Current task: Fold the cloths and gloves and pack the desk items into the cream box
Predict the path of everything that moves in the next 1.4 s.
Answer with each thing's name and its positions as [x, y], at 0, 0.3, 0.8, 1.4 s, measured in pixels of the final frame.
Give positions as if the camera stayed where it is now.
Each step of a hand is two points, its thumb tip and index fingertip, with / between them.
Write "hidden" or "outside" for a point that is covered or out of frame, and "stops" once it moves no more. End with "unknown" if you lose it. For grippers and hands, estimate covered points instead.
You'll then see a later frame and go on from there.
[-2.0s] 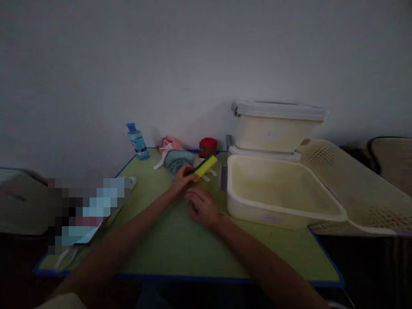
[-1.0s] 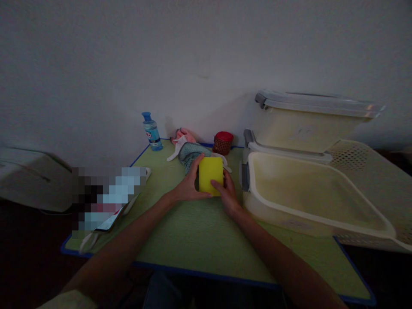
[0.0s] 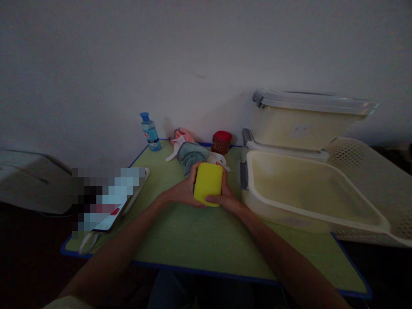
left hand: [208, 205]/[207, 162] [202, 204]/[204, 166] [202, 201]/[203, 170] [206, 190]/[200, 170]
right hand: [205, 197]/[213, 163] [202, 213]/[208, 165] [201, 202]/[209, 171] [204, 191]/[210, 174]

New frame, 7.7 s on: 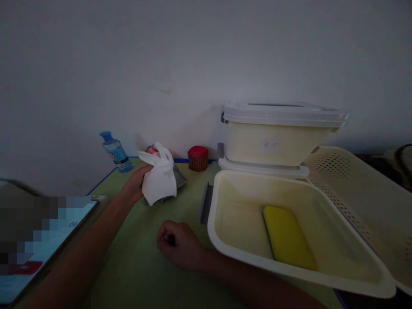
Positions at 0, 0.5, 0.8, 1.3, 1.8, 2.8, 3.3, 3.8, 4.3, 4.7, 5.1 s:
teal mesh cloth: [172, 180] [186, 182] [192, 178] [191, 193] [191, 193] [191, 193] [187, 188] [180, 198] [185, 195] [184, 190] [184, 187]
white glove: [176, 182] [168, 184] [178, 190] [170, 186] [165, 182] [167, 170] stops
right hand: [162, 245]/[159, 245] [162, 245]/[159, 244] [162, 245]/[159, 244] [162, 241]/[159, 242] [162, 236]/[162, 239] [169, 235]/[163, 238] [173, 229]/[168, 225] [174, 226]/[172, 203] [190, 207]/[195, 201] [176, 215]/[190, 198] [173, 225]/[175, 194]

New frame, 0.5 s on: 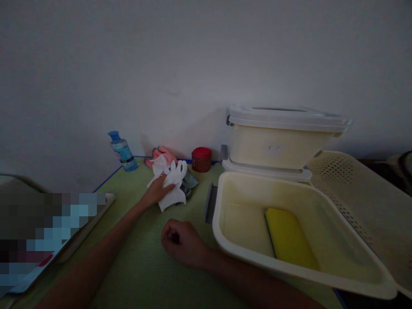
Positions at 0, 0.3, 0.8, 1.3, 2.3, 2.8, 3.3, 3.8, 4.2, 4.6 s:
teal mesh cloth: [189, 183] [195, 178] [194, 193] [194, 193] [194, 193] [191, 188] [183, 198] [188, 195] [188, 191] [187, 188]
white glove: [171, 184] [182, 190] [174, 186] [169, 182] [171, 170] stops
left hand: [175, 184]/[172, 181] [182, 187]/[185, 179] [179, 178]/[180, 174] [167, 173]/[177, 181] [173, 181]/[170, 178] [178, 186]/[177, 188] [170, 214]/[174, 188] [159, 192]/[153, 198] [162, 209]/[163, 200] [179, 220]/[178, 193]
right hand: [166, 243]/[163, 242] [166, 243]/[163, 241] [166, 239]/[163, 239] [167, 234]/[166, 236] [173, 233]/[168, 236] [177, 228]/[172, 223] [178, 225]/[177, 202] [194, 207]/[199, 201] [181, 213]/[194, 197] [178, 223]/[179, 193]

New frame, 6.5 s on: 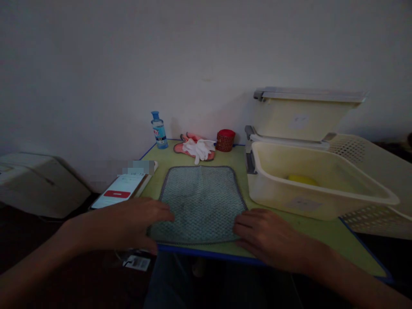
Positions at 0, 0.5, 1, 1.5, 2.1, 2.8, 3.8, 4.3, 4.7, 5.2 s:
teal mesh cloth: [200, 203] [200, 206] [202, 204] [203, 205] [201, 203] [203, 207] [212, 195] [208, 194] [207, 205] [205, 202]
left hand: [162, 240]/[178, 217] [204, 185]/[204, 173] [208, 184]/[207, 170] [207, 187]/[207, 173] [208, 193]/[209, 175] [212, 204]/[215, 184] [192, 199]/[201, 192] [189, 173]/[190, 174] [186, 184]/[187, 188] [183, 181]/[185, 182]
right hand: [239, 234]/[240, 238] [205, 189]/[207, 175] [211, 191]/[215, 176] [210, 201]/[209, 182] [209, 237]/[211, 220] [223, 245]/[225, 256] [236, 191]/[224, 191] [228, 197]/[224, 193] [238, 202]/[229, 204] [236, 189]/[225, 187]

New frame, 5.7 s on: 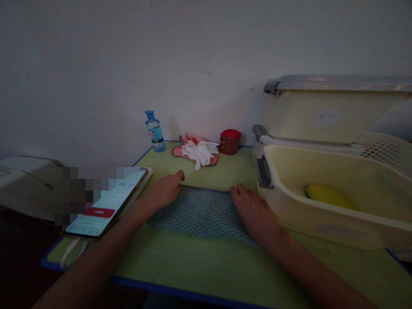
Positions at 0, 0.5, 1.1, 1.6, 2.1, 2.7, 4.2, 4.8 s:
teal mesh cloth: [206, 214] [205, 213] [201, 207] [201, 209] [201, 209] [201, 206] [200, 201] [195, 197]
left hand: [179, 186]/[182, 182] [181, 185]/[176, 184] [179, 174]/[179, 172] [179, 173]/[178, 171] [180, 172]/[175, 173] [172, 169]/[174, 170] [168, 170]/[172, 164] [208, 183]/[210, 169]
right hand: [242, 198]/[234, 199] [241, 196]/[234, 193] [230, 202]/[231, 201] [230, 202]/[232, 200] [231, 202]/[238, 208] [232, 195]/[238, 203] [229, 203]/[232, 185] [228, 201]/[226, 187]

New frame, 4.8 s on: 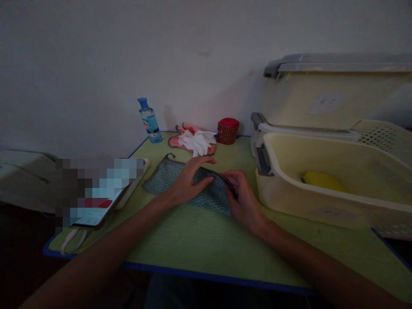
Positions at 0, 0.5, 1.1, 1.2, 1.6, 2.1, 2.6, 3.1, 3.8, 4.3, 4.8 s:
left hand: [206, 172]/[208, 158] [207, 171]/[207, 175] [198, 162]/[194, 170] [199, 164]/[196, 171] [217, 184]/[215, 178] [214, 195]/[214, 172] [214, 196]/[214, 173] [198, 178]/[196, 163] [183, 165]/[187, 165] [184, 162]/[186, 166] [182, 161]/[185, 164]
right hand: [227, 189]/[224, 176] [219, 190]/[220, 189] [216, 194]/[226, 201] [216, 195]/[225, 200] [218, 186]/[221, 196] [230, 182]/[228, 171] [221, 189]/[212, 175] [212, 196]/[217, 177] stops

